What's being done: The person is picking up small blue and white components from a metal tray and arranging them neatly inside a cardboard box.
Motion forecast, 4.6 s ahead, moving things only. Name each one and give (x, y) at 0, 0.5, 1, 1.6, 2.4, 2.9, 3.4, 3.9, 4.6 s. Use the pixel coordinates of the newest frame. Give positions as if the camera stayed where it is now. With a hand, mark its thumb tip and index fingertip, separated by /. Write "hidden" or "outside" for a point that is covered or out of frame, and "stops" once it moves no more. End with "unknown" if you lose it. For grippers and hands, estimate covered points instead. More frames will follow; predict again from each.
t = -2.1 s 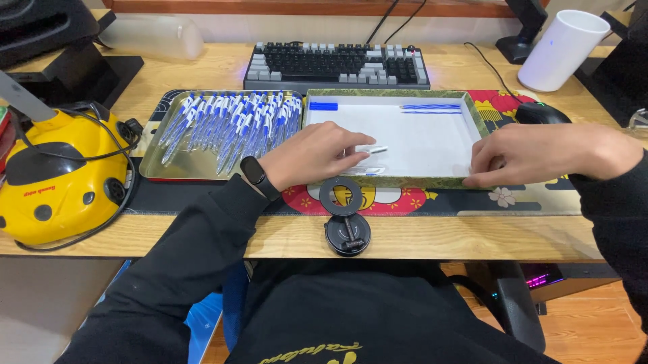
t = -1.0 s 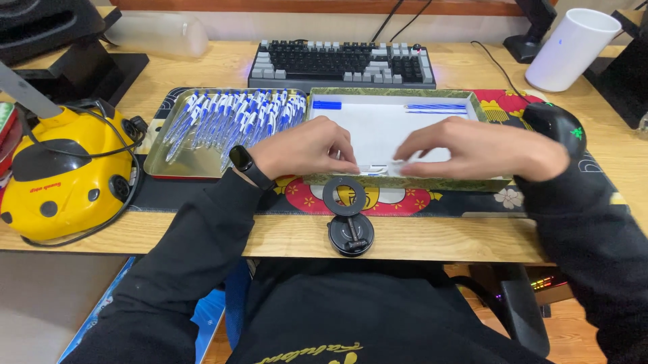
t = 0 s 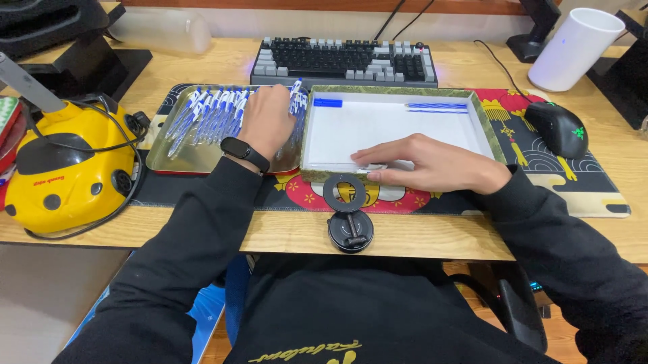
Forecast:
clear pen with white clip: (294, 96) (334, 83) (365, 129) (369, 129) (364, 122) (371, 124) (365, 124) (372, 123) (384, 119)
left hand: (287, 114)/(282, 112) (316, 102)/(338, 80) (344, 135)/(366, 126) (359, 129)/(370, 129) (365, 126)/(377, 124) (360, 135)/(375, 118) (363, 128)/(373, 120) (365, 129)/(375, 119) (352, 130)/(402, 102)
right hand: (369, 175)/(351, 167) (379, 139)/(359, 143) (400, 125)/(397, 120) (394, 130)/(384, 123) (379, 137)/(367, 143) (369, 140)/(360, 145) (373, 131)/(365, 140) (389, 125)/(387, 146) (409, 102)/(425, 133)

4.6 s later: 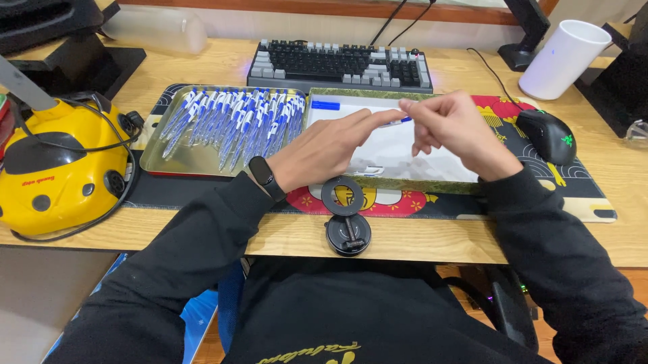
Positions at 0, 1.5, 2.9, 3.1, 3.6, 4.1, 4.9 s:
clear pen with white clip: (383, 123) (368, 110) (368, 112) (369, 113) (369, 114) (369, 119) (358, 122)
blue pen plunger: (405, 119) (426, 133) hidden hidden (322, 106) hidden hidden
left hand: (351, 133)/(402, 107) (362, 119)/(380, 101) (357, 121)/(382, 97) (360, 123)/(378, 103) (360, 122)/(376, 102) (360, 127)/(381, 104) (359, 126)/(374, 111)
right hand: (408, 107)/(422, 138) (439, 137)/(441, 137) (348, 118)/(346, 110) (344, 105)/(343, 105) (339, 103)/(339, 110) (337, 126)/(335, 122) (384, 128)/(371, 120)

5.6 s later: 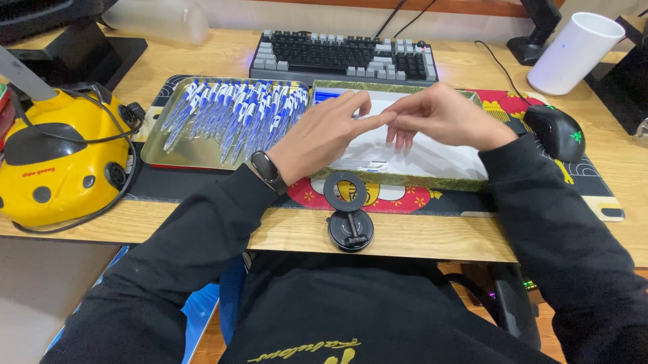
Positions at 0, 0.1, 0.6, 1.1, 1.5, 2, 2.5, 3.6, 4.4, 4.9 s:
clear pen with white clip: (358, 116) (360, 113) (351, 112) hidden hidden hidden hidden hidden (377, 127) (374, 132)
thin blue ink refill: hidden hidden (417, 117) (430, 115) (427, 116) (422, 107) hidden hidden hidden hidden
small clear pen tip: hidden hidden hidden hidden hidden hidden hidden hidden (398, 131) (459, 168)
left hand: (356, 121)/(384, 122) (356, 123)/(392, 112) (358, 122)/(378, 110) (356, 123)/(380, 109) (359, 123)/(378, 110) (360, 124)/(380, 114) (360, 122)/(379, 113) (372, 131)/(395, 132) (380, 129)/(381, 126) (381, 140)/(383, 128)
right hand: (394, 121)/(380, 126) (405, 113)/(391, 117) (440, 114)/(432, 118) (444, 116)/(444, 116) (435, 112)/(433, 111) (423, 134)/(419, 112) (436, 127)/(430, 112) (388, 141)/(376, 135) (405, 138)/(391, 135) (474, 164)/(456, 177)

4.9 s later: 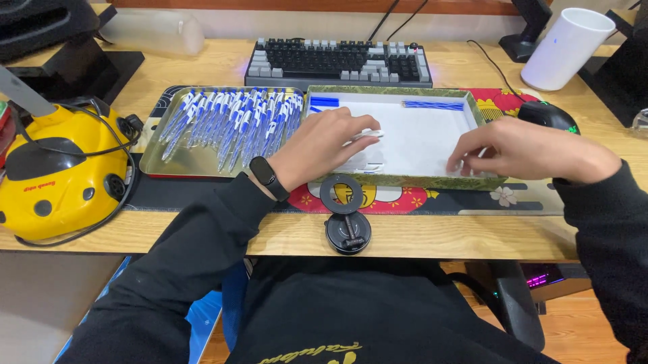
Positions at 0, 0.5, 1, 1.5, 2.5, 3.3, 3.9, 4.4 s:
clear pen with white clip: (367, 134) (365, 139) (364, 140) (364, 141) (363, 141) (364, 142) (364, 143) (363, 161)
left hand: (374, 142)/(376, 130) (372, 147)/(376, 136) (372, 147)/(375, 135) (372, 147)/(375, 137) (374, 148)/(375, 138) (374, 148)/(375, 139) (374, 149)/(374, 140) (374, 155)/(372, 154)
right hand: (467, 162)/(450, 176) (472, 180)/(478, 196) (472, 189)/(482, 193) (472, 188)/(475, 191) (481, 191)/(485, 188) (478, 194)/(494, 191) (472, 194)/(478, 194) (472, 195)/(478, 189)

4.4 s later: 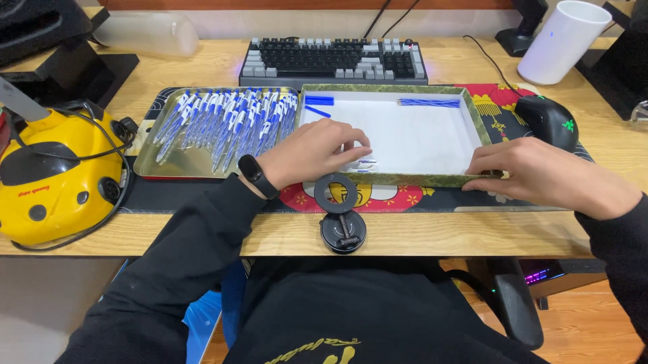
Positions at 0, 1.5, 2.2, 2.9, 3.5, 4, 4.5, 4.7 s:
clear pen with white clip: (357, 160) (370, 170) (368, 171) (379, 172) (367, 172) (351, 171) stops
left hand: (369, 153)/(367, 152) (363, 172)/(347, 175) (371, 160)/(321, 165) (373, 170)/(328, 177) (347, 175)/(351, 176) (343, 174)/(348, 167) (334, 171)/(343, 172) (336, 170)/(342, 173)
right hand: (469, 191)/(474, 186) (479, 172)/(470, 179) (474, 198)/(488, 195) (480, 191)/(487, 190) (414, 163)/(414, 168) (370, 169)/(374, 178) (403, 178)/(399, 185) (388, 177)/(385, 185)

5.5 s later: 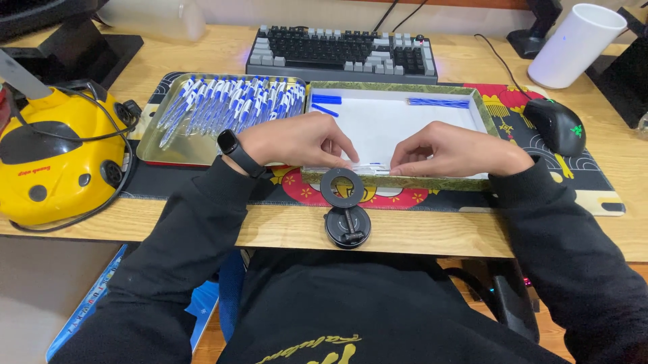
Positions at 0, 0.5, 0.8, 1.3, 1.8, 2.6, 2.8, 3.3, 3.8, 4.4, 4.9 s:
blue and white pen: hidden hidden hidden hidden hidden (303, 73) (336, 92) (371, 112) (373, 111) (373, 104) (371, 98)
left hand: (348, 167)/(361, 161) (350, 164)/(360, 164) (347, 107)/(348, 112) (293, 112)/(287, 109) (284, 110)/(285, 113) (297, 91)/(294, 91) (328, 99)/(327, 108) (363, 115)/(371, 116) (362, 116)/(377, 110) (356, 121)/(375, 95) (353, 119)/(375, 87)
right hand: (393, 173)/(388, 179) (392, 164)/(385, 178) (391, 163)/(385, 179) (389, 164)/(387, 180) (388, 164)/(388, 181) (389, 160)/(389, 175) (390, 144)/(391, 160) (383, 133)/(369, 140) (375, 143)/(369, 156) (367, 150)/(366, 159) (356, 148)/(359, 157)

